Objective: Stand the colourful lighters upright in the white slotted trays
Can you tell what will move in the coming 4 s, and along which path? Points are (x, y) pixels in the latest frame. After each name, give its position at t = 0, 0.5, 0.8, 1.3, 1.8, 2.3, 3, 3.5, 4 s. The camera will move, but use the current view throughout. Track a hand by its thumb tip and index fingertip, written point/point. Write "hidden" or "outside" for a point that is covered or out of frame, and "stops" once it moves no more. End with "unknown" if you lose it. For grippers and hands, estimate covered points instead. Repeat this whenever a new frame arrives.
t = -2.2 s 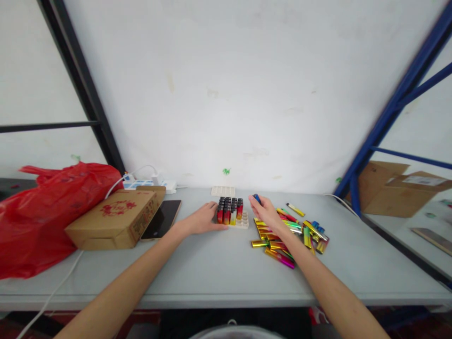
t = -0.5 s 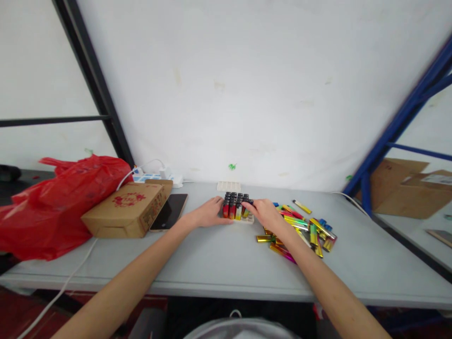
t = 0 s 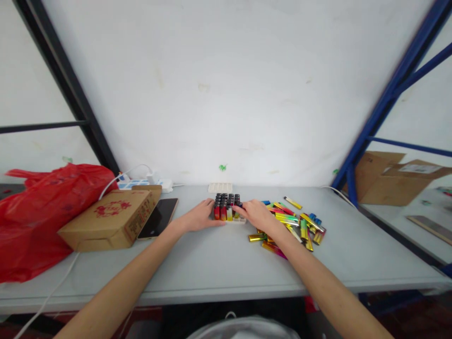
magenta and gold lighter: (278, 252) (278, 252) (278, 252) (284, 240) (281, 216) (254, 199) (254, 204) (249, 196) (240, 210)
right hand: (232, 208)/(242, 214) (248, 196)/(253, 208) (264, 224)/(260, 220) (280, 239)/(273, 231) (269, 212)/(266, 209) (250, 185)/(248, 194) (249, 194)/(255, 207) (248, 190)/(245, 199) (233, 207)/(239, 209)

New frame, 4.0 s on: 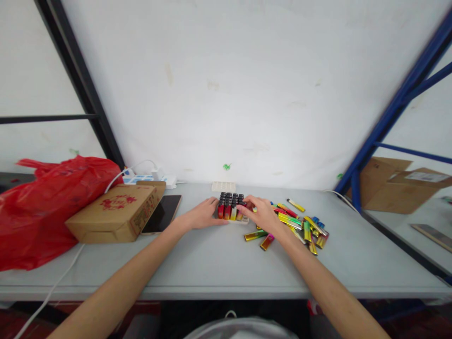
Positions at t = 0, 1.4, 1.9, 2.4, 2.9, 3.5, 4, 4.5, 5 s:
magenta and gold lighter: (243, 209) (240, 213) (237, 216) (234, 217) (235, 216) stops
blue and gold lighter: hidden (264, 205) (266, 192) (262, 192) (261, 197) (250, 201) (246, 205) stops
right hand: (236, 207)/(242, 208) (265, 205)/(264, 205) (264, 191)/(264, 193) (255, 189)/(255, 197) (253, 194)/(259, 204) (246, 198)/(250, 207) (243, 207)/(247, 211) (258, 204)/(256, 204) (260, 209)/(261, 208)

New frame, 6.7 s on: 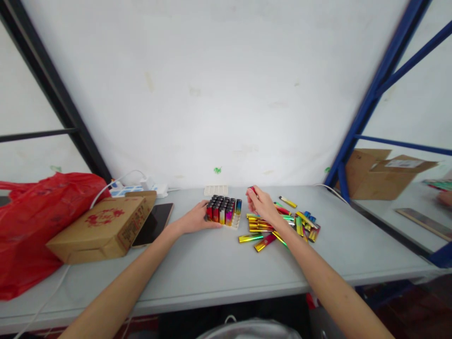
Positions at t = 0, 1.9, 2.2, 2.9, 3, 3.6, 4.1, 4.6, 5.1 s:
red and gold lighter: (254, 192) (239, 209) (238, 210) (238, 208) (238, 209) (238, 208) hidden hidden hidden
blue and gold lighter: hidden (254, 206) (256, 191) (254, 193) (254, 197) (251, 198) (240, 213) stops
right hand: (247, 190)/(247, 199) (253, 209)/(254, 208) (255, 192)/(254, 191) (245, 191)/(251, 201) (244, 193)/(254, 204) (242, 195)/(248, 204) (234, 207)/(242, 218) (236, 208)/(243, 215) (234, 214)/(243, 219)

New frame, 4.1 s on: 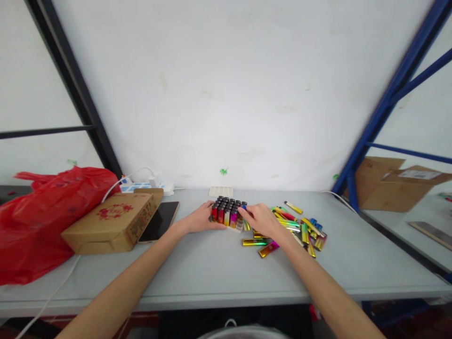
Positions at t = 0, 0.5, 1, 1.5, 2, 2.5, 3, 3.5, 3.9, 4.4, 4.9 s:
green and gold lighter: (254, 243) (254, 243) (254, 243) (250, 239) (248, 207) (251, 191) (251, 203) (254, 205) (255, 203) (248, 215) (241, 219)
right hand: (239, 209)/(246, 221) (241, 210)/(247, 217) (239, 216)/(247, 221) (247, 248)/(246, 241) (250, 200)/(255, 202) (254, 192)/(254, 192) (249, 202)/(244, 198) (243, 201)/(256, 214) (246, 199)/(254, 210) (241, 209)/(251, 219) (236, 216)/(248, 227)

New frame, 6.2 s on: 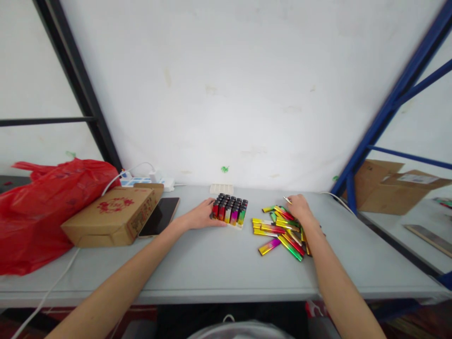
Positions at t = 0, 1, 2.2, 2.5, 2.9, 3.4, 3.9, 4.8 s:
white slotted tray: (228, 218) hidden (228, 218) (227, 217) (228, 216) (229, 204) (232, 201) (236, 195)
white slotted tray: (222, 188) (222, 188) (222, 188) (222, 188) (221, 188) (248, 181) (228, 221) (237, 219)
magenta and gold lighter: (234, 217) hidden (234, 217) (233, 216) (234, 215) (236, 202) (238, 198) (242, 192)
silver and gold lighter: (290, 202) (257, 203) (241, 219) (240, 218) (240, 218) (241, 203) (243, 199) (247, 192)
right hand: (288, 200)/(286, 202) (250, 199)/(259, 211) (236, 219)/(248, 227) (242, 211)/(251, 223) (231, 194)/(229, 191) (255, 186)/(255, 186) (239, 228)/(238, 224) (278, 209)/(279, 209)

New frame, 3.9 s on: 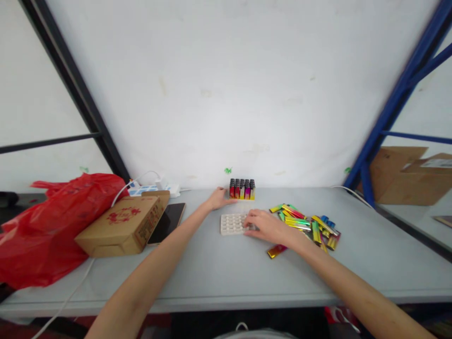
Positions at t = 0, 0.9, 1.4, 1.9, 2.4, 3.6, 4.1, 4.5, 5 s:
white slotted tray: (234, 224) (243, 221) stops
red and gold lighter: (296, 213) (291, 205) (265, 190) (249, 196) (253, 204) (230, 209) stops
green and gold lighter: (276, 208) (276, 208) (276, 208) (276, 208) (276, 208) (276, 208) (270, 201) (263, 192) (254, 204)
right hand: (246, 230)/(245, 226) (287, 208)/(288, 208) (259, 187)/(259, 188) (245, 192)/(248, 202) (243, 200)/(252, 211) (240, 204)/(240, 202) (271, 203)/(270, 197) (256, 191)/(259, 199) (246, 200)/(253, 211)

